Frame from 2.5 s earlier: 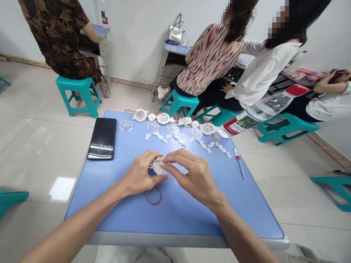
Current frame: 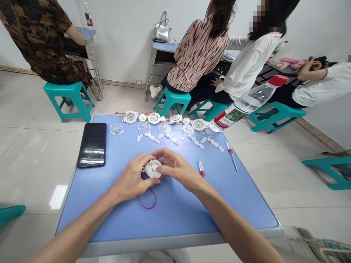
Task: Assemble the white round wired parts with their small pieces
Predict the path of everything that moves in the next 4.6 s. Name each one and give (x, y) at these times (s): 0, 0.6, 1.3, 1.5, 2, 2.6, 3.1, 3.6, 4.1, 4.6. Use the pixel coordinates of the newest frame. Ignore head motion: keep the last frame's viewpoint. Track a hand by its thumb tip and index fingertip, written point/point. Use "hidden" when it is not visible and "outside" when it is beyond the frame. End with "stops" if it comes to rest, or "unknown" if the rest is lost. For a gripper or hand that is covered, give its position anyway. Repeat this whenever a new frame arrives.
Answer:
left hand: (160, 181)/(159, 163) (160, 180)/(160, 163) (162, 181)/(159, 163) (161, 181)/(159, 163) (161, 181)/(159, 162) (163, 181)/(160, 161) (165, 175)/(165, 159) (165, 178)/(164, 162) stops
right hand: (156, 170)/(153, 158) (157, 165)/(156, 156) (158, 170)/(159, 170) (157, 169)/(161, 171) (158, 167)/(157, 167) (160, 167)/(160, 166) (162, 159)/(161, 155) (160, 165)/(159, 156) (158, 165)/(154, 162) (158, 166)/(153, 165)

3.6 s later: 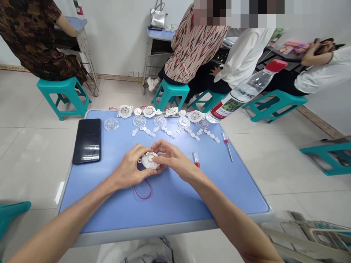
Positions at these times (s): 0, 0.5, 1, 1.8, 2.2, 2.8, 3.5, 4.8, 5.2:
left hand: (159, 171)/(157, 155) (156, 170)/(155, 157) (157, 170)/(155, 158) (156, 171)/(154, 158) (156, 169)/(155, 157) (155, 170)/(155, 158) (155, 170)/(155, 161) (153, 171)/(154, 154) (151, 174)/(154, 154)
right hand: (152, 158)/(152, 149) (151, 159)/(147, 156) (151, 159)/(147, 159) (156, 155)/(145, 156) (155, 155)/(146, 156) (155, 156)/(147, 157) (156, 155)/(145, 159) (155, 155)/(152, 153) (152, 154)/(150, 150)

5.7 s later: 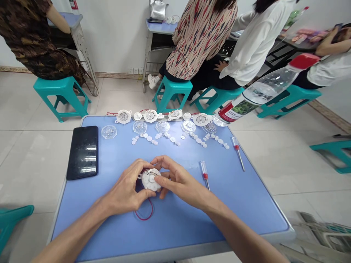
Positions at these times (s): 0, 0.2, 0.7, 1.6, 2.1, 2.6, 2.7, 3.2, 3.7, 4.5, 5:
white round part with red wire: (151, 180) (151, 180) (151, 178) (158, 178) (165, 174) (161, 174) stops
left hand: (154, 191)/(156, 172) (152, 192)/(156, 173) (153, 191)/(156, 172) (152, 180)/(156, 166) (156, 183)/(160, 172) (162, 184)/(158, 171) (161, 182)/(157, 171) (158, 182)/(154, 170) (161, 185)/(156, 169) (157, 181)/(157, 168) (159, 184)/(160, 170)
right hand: (153, 176)/(151, 167) (153, 176)/(152, 168) (153, 176)/(152, 169) (161, 173)/(154, 162) (167, 170)/(159, 164) (163, 172)/(156, 164) (163, 173)/(155, 164) (162, 176)/(156, 168) (162, 175)/(156, 167) (162, 172)/(155, 166) (163, 169)/(152, 163)

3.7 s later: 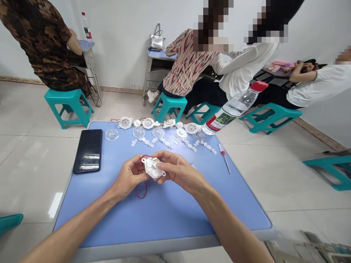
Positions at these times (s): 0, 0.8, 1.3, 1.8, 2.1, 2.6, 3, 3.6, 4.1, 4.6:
white round part with red wire: (154, 168) (154, 168) (154, 166) (154, 167) (155, 167) (156, 169) (157, 168) (154, 170) (154, 171) (152, 175)
left hand: (156, 176)/(152, 163) (153, 171)/(153, 163) (154, 173)/(155, 163) (154, 174)/(156, 165) (155, 175)/(156, 167) (158, 174)/(158, 168) (158, 176)/(158, 167) (148, 167)/(149, 159) (150, 167)/(149, 161) (152, 169)/(148, 164)
right hand: (156, 164)/(152, 160) (156, 161)/(151, 160) (157, 159)/(149, 157) (157, 161)/(149, 159) (156, 162)/(150, 159) (156, 165)/(150, 160) (158, 164)/(150, 160) (157, 169)/(148, 160) (154, 169)/(146, 163) (151, 172)/(142, 166)

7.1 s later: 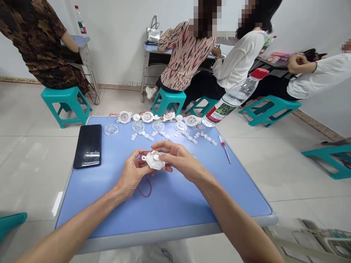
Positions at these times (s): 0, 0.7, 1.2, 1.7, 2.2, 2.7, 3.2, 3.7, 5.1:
left hand: (160, 166)/(150, 156) (160, 167)/(159, 161) (162, 170)/(156, 168) (164, 173)/(159, 168) (165, 171)/(161, 164) (164, 170)/(162, 164) (165, 170)/(161, 166) (164, 170)/(160, 168) (161, 170)/(156, 169)
right hand: (157, 158)/(151, 150) (157, 157)/(154, 156) (159, 161)/(154, 159) (159, 163)/(158, 164) (163, 163)/(157, 160) (161, 161)/(157, 162) (162, 163)/(155, 162) (163, 163)/(156, 161) (163, 159)/(157, 160)

